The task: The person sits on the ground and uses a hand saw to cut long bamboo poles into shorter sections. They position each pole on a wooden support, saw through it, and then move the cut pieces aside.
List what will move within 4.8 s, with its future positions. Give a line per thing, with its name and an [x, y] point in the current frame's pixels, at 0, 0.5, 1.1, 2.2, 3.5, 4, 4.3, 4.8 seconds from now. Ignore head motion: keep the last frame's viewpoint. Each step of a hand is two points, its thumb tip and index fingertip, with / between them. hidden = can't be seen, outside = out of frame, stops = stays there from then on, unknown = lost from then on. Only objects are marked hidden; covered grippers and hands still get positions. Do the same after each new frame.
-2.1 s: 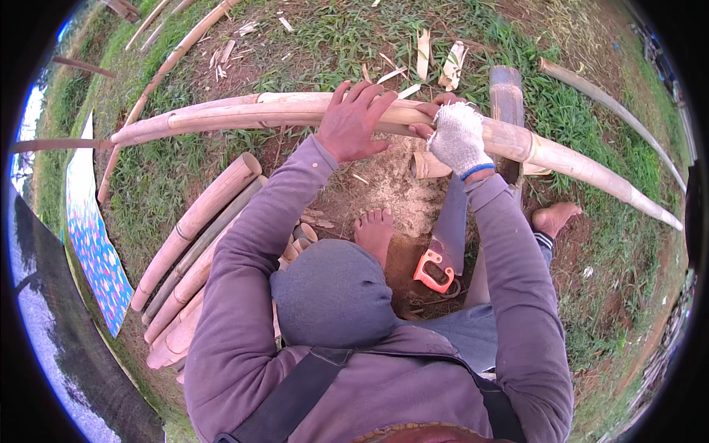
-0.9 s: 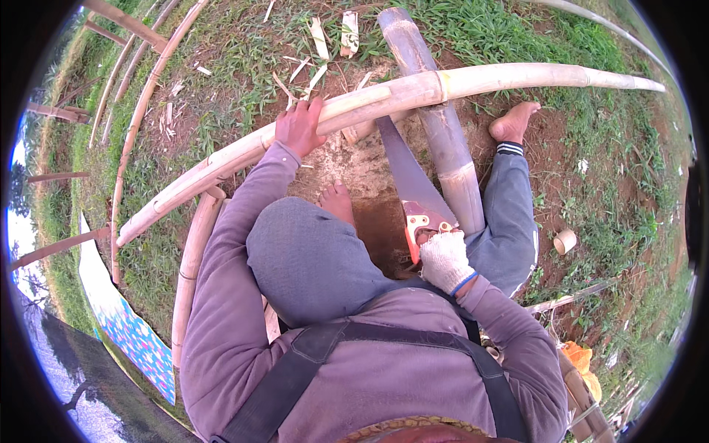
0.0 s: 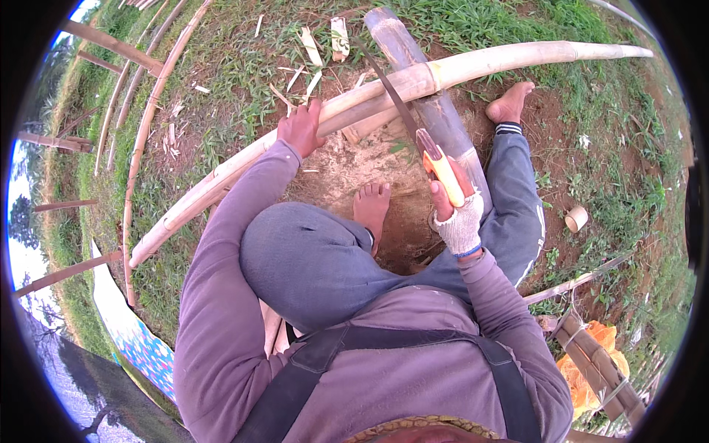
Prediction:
hand saw with orange handle: [421, 138] [422, 146] [420, 143] [406, 110] [388, 95] [406, 131] [413, 150] [413, 144]
thin flat bamboo strip: [255, 157] [261, 155] [254, 157] [292, 148] [270, 190] stops
left hand: [322, 142]/[317, 101] [323, 141]/[318, 104] [331, 141]/[327, 103] [310, 158]/[293, 113] [290, 155]/[278, 122] [288, 156]/[280, 123] [287, 158]/[277, 128] [290, 162]/[279, 133]
right hand: [435, 184]/[448, 160] [440, 190]/[449, 168] [443, 187]/[455, 163] [425, 156]/[435, 137] [415, 124]/[425, 108] [433, 172]/[444, 151] [437, 192]/[449, 169] [443, 190]/[453, 166]

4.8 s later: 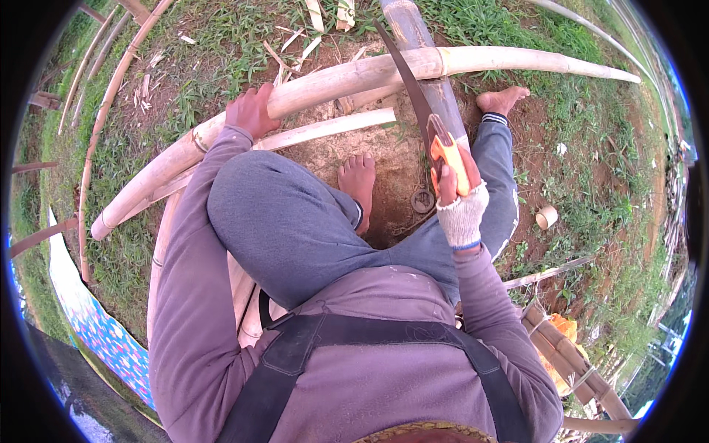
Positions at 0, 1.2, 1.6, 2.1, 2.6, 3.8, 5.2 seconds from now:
hand saw with orange handle: [428, 120] [411, 71] [416, 67] [411, 54] [415, 58] [418, 79] [428, 122]
long bamboo pole: [430, 62] [444, 60] [450, 63] [461, 61] [455, 63] [449, 62] [427, 63]
right hand: [448, 169]/[458, 148] [427, 106]/[436, 98] [434, 96]/[440, 99] [425, 79]/[433, 84] [433, 93]/[440, 96] [437, 117]/[444, 120] [452, 163]/[456, 167]

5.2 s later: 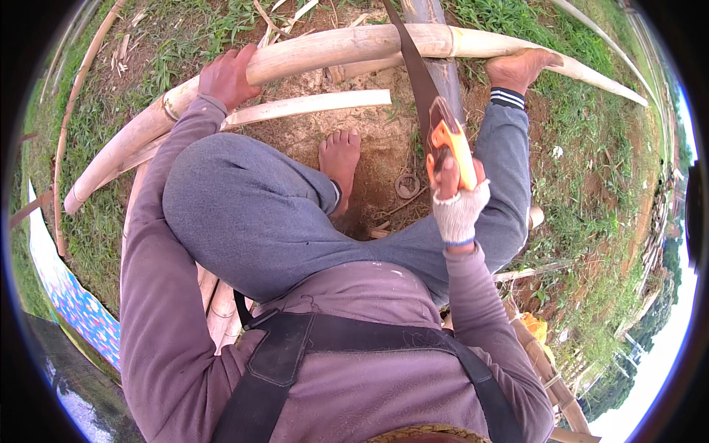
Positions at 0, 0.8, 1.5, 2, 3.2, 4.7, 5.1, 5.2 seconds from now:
hand saw with orange handle: [430, 105] [426, 102] [438, 137] [435, 142] [428, 80] [437, 152] [417, 53] [431, 146]
left hand: [260, 84]/[261, 45] [250, 86]/[245, 49] [253, 86]/[251, 49] [247, 88]/[244, 50] [262, 82]/[262, 43] [250, 89]/[247, 52] [257, 82]/[257, 43] [250, 88]/[249, 49]
right hand: [450, 155]/[453, 159] [438, 161]/[444, 160] [448, 197]/[452, 196] [448, 216]/[454, 213] [434, 122]/[443, 125] [445, 216]/[450, 215] [422, 85]/[430, 89] [443, 200]/[448, 199]

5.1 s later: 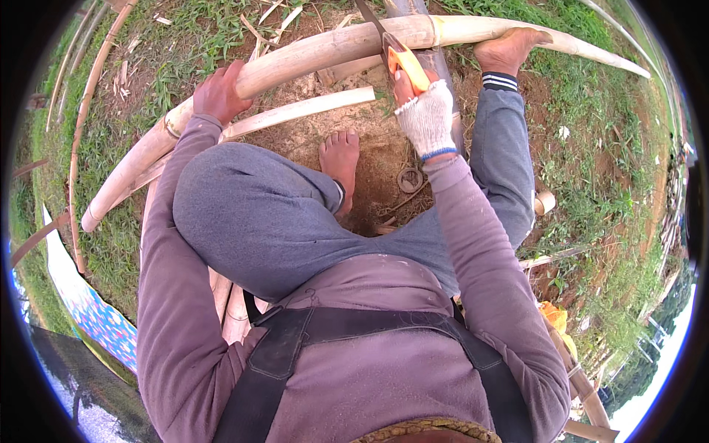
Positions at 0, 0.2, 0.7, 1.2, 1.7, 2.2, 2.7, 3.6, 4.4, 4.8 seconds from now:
hand saw with orange handle: [392, 50] [422, 141] [405, 107] [411, 97] [398, 62] [384, 46] [394, 52] [419, 110] [393, 81] [386, 71]
long bamboo pole: [423, 31] [416, 32] [410, 30] [426, 34] [426, 34] [420, 30] [428, 33] [419, 34] [420, 35] [519, 31]
right hand: [401, 80]/[411, 83] [437, 191]/[442, 189] [416, 153]/[424, 149] [423, 136]/[430, 135] [407, 96]/[416, 99] [390, 75]/[401, 77] [395, 75]/[405, 77] [426, 154]/[432, 155] [400, 129]/[408, 122] [389, 95]/[400, 100]

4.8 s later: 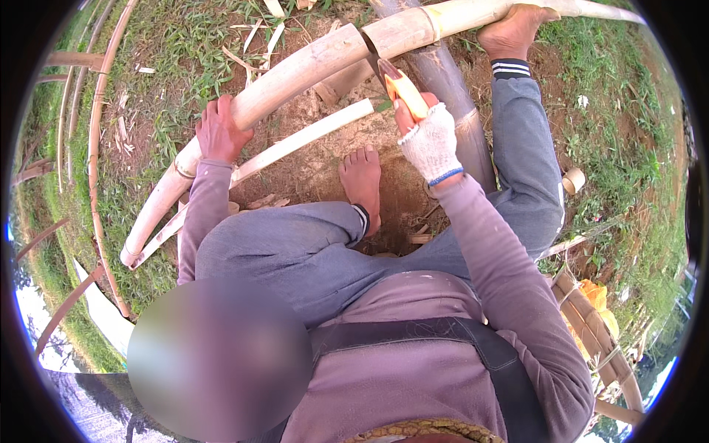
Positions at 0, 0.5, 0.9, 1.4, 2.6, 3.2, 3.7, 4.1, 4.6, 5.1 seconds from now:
hand saw with orange handle: [388, 73] [386, 130] stops
thick bamboo section: [238, 116] [165, 188] [172, 257] [180, 290] [199, 311] [193, 289] hidden hidden hidden hidden
left hand: [247, 128]/[230, 96] [231, 127]/[198, 102] [232, 171]/[185, 150] [228, 220]/[197, 203] [208, 287]/[191, 284] [247, 161]/[232, 137] [339, 135]/[335, 112] [344, 125]/[336, 109] [352, 112]/[341, 94] [353, 117]/[345, 99]
right hand: [396, 106]/[409, 108] [405, 137]/[424, 95] [467, 47]/[419, 25] [332, 27]/[319, 31] [344, 91]/[341, 56] [464, 151]/[474, 134] [470, 163]/[477, 158] [471, 171]/[476, 166] [473, 181]/[477, 177] [476, 185]/[480, 175]

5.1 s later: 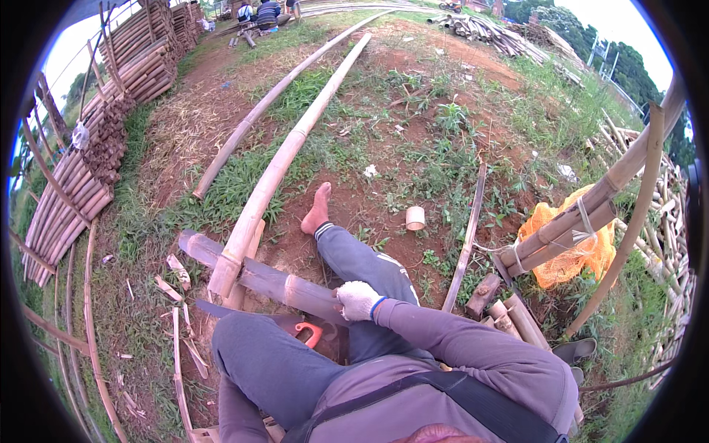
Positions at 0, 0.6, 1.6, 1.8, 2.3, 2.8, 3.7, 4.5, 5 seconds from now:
left hand: [252, 332]/[245, 325] [239, 315]/[235, 311] [235, 303]/[224, 288] [231, 313]/[221, 301] [232, 304]/[220, 285] [372, 406]/[371, 380] [336, 388]/[327, 374] [246, 283]/[226, 251] [241, 287]/[217, 265]
right hand: [339, 309]/[339, 300] [432, 345]/[441, 330] [521, 348]/[529, 356] [516, 344]/[525, 352] [490, 327]/[499, 330] [414, 321]/[419, 314] [513, 356]/[516, 363] [485, 317]/[495, 311] [387, 282]/[394, 268]

